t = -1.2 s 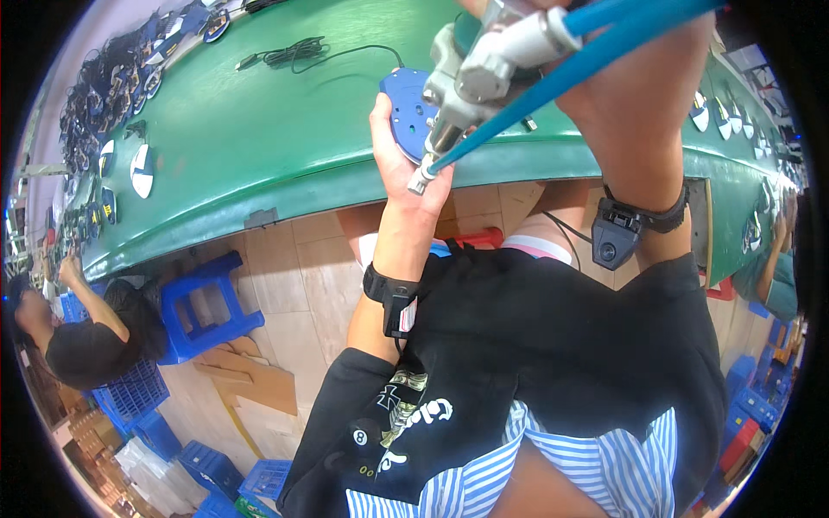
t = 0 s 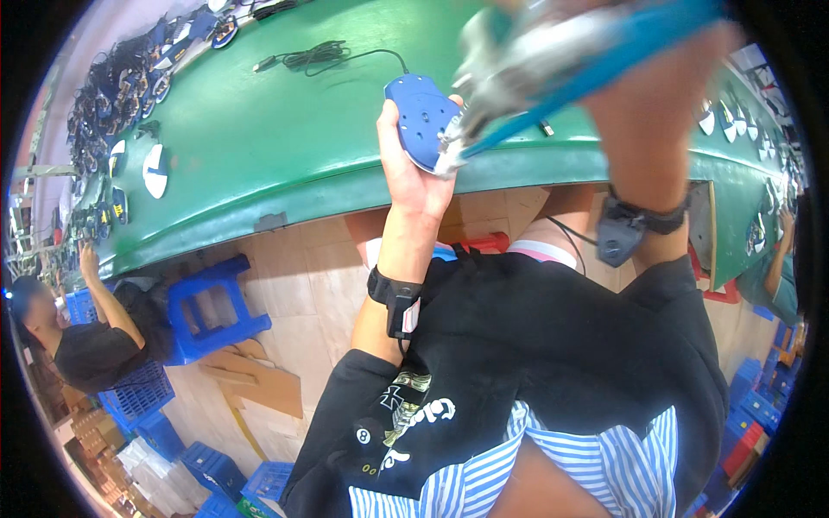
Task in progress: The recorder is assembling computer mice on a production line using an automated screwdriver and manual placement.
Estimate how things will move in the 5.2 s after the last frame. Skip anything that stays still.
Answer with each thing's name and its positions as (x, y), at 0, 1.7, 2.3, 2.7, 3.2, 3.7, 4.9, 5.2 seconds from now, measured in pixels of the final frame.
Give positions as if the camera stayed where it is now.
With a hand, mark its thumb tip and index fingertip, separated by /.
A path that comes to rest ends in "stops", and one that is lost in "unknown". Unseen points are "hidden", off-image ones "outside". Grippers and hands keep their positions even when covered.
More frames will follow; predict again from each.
automatic screwdriver with blue hoses: (505, 71) hidden (613, 24) outside outside outside outside (342, 18)
blue and white wired mouse: (422, 120) (234, 127) stops
blue and white wired mouse: hidden (186, 53) (447, 117) (459, 126) (455, 123) (456, 123) (427, 123) (422, 118)
left hand: (383, 108)/(418, 91) (194, 51)/(188, 36) (454, 98)/(446, 85) (466, 108)/(456, 92) (463, 106)/(454, 92) (462, 106)/(453, 93) (385, 93)/(422, 83) (377, 91)/(414, 80)

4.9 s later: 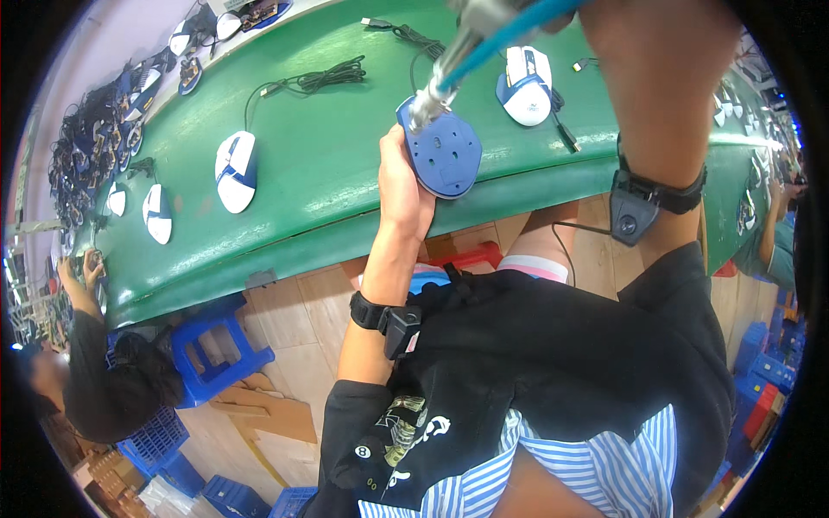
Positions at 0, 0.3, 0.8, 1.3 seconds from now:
automatic screwdriver with blue hoses: (477, 32) (433, 75) (400, 99) (487, 52)
blue and white wired mouse: (440, 148) (437, 144) (432, 151) (415, 146)
left hand: (396, 121)/(429, 106) (388, 120)/(423, 104) (387, 121)/(419, 107) (369, 123)/(415, 107)

